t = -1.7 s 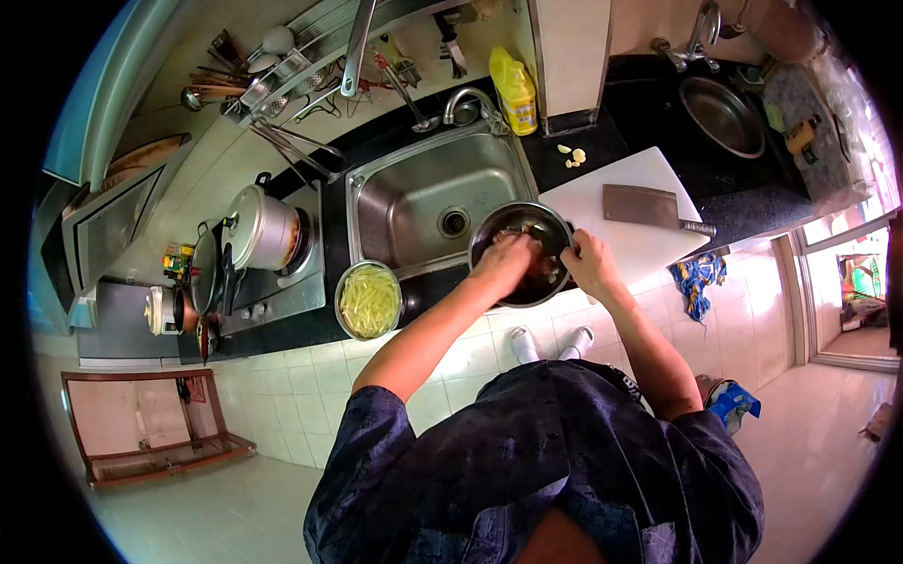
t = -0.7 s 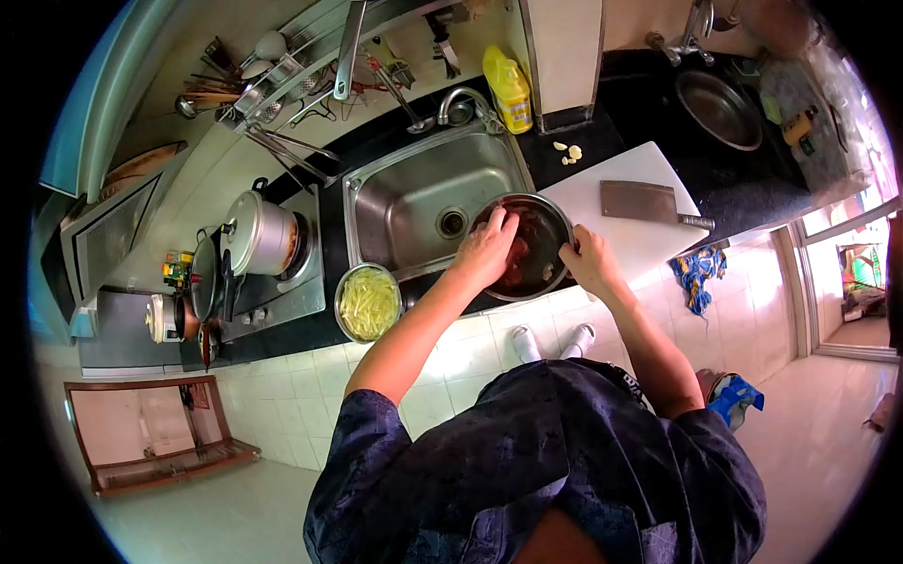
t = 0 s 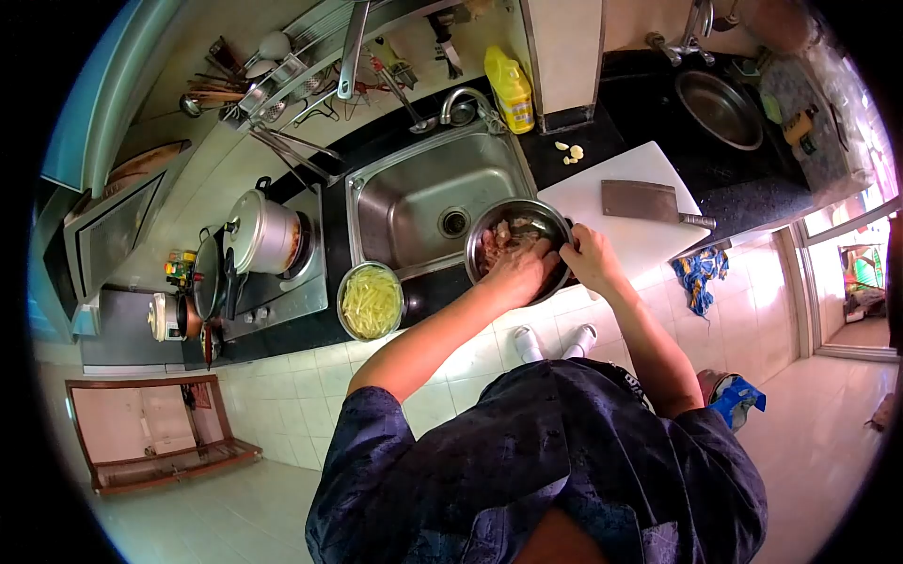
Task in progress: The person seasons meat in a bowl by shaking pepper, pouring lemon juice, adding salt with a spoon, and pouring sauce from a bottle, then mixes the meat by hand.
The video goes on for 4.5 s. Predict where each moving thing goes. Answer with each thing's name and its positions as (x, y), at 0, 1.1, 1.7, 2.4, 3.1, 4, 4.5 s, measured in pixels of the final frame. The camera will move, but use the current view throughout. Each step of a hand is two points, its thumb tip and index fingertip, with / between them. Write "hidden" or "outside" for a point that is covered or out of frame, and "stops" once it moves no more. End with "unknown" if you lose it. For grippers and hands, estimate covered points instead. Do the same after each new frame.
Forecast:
raw meat pieces: (501, 244) (526, 255) (532, 276) (533, 257) (518, 261) stops
left hand: (536, 267)/(547, 259) (506, 264)/(514, 251) (517, 267)/(523, 254) (528, 275)/(536, 255) (499, 263)/(500, 256) (503, 252)/(508, 247) (513, 264)/(518, 249)

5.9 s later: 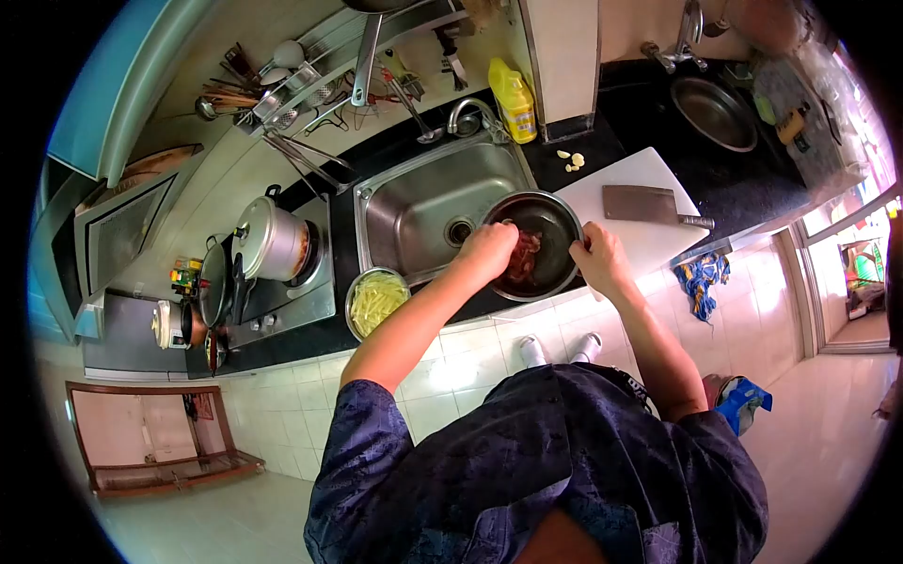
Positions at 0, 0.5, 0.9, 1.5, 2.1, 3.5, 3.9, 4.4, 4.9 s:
left hand: (500, 248)/(505, 234) (511, 248)/(513, 231) (499, 251)/(503, 235) (509, 262)/(530, 233) (505, 249)/(513, 236) (510, 246)/(517, 235) (505, 264)/(507, 264) (509, 250)/(512, 240) (516, 254)/(527, 247)

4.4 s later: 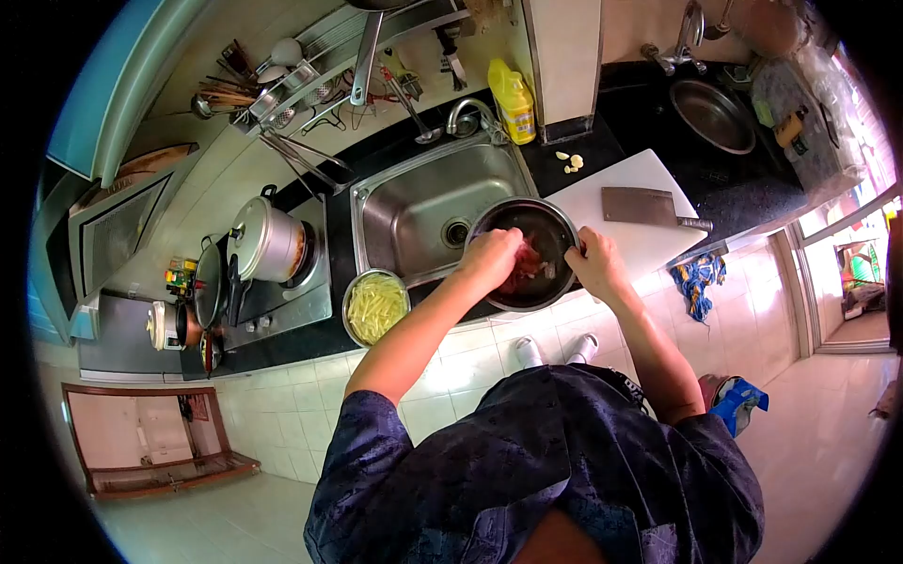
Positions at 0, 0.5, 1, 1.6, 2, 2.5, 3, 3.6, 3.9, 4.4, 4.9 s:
raw meat pieces: (523, 264) (528, 268) (507, 253) (532, 268) (527, 273) (540, 277) (520, 270) (524, 277) (532, 274) (522, 269) (500, 243)
left hand: (510, 253)/(512, 242) (516, 256)/(528, 249) (538, 282)/(544, 275) (523, 268)/(524, 257) (511, 271)/(525, 250) (520, 281)/(524, 265) (548, 294)/(557, 281) (522, 263)/(528, 247) (515, 276)/(528, 260) (499, 261)/(501, 260) (522, 282)/(527, 251)

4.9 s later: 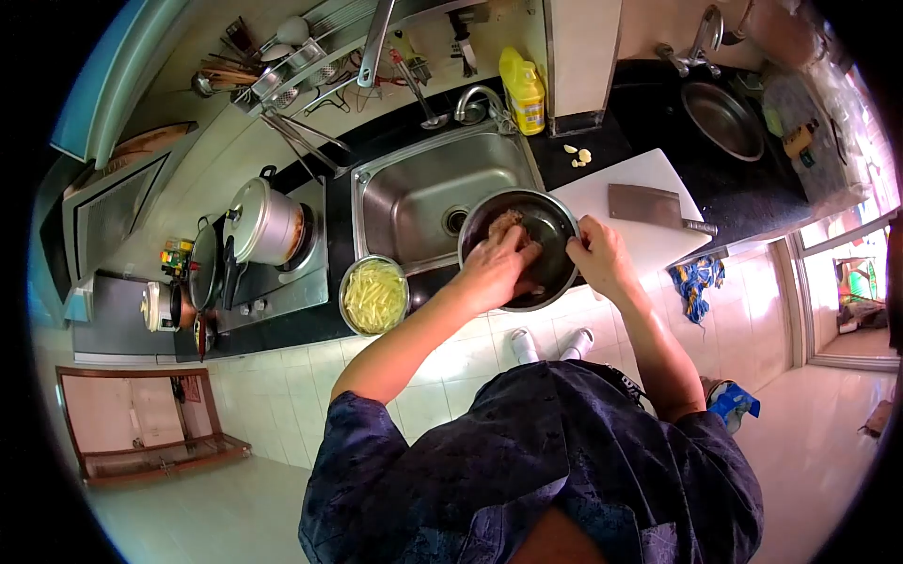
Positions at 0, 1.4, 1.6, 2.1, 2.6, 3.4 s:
steel mixing bowl: (519, 250) (379, 401) (336, 437) (272, 472) (218, 451) (181, 439)
raw meat pieces: (506, 235) (374, 415) (332, 460) (275, 485) (218, 461) (177, 447)
left hand: (526, 277)/(534, 246) (412, 427)/(410, 415) (335, 469)/(328, 461) (292, 493)/(285, 491) (226, 460)/(224, 460) (182, 447)/(177, 445)
right hand: (574, 241)/(586, 243) (388, 360)/(398, 350) (331, 403)/(338, 396) (256, 447)/(259, 440) (204, 430)/(205, 425) (172, 424)/(173, 421)

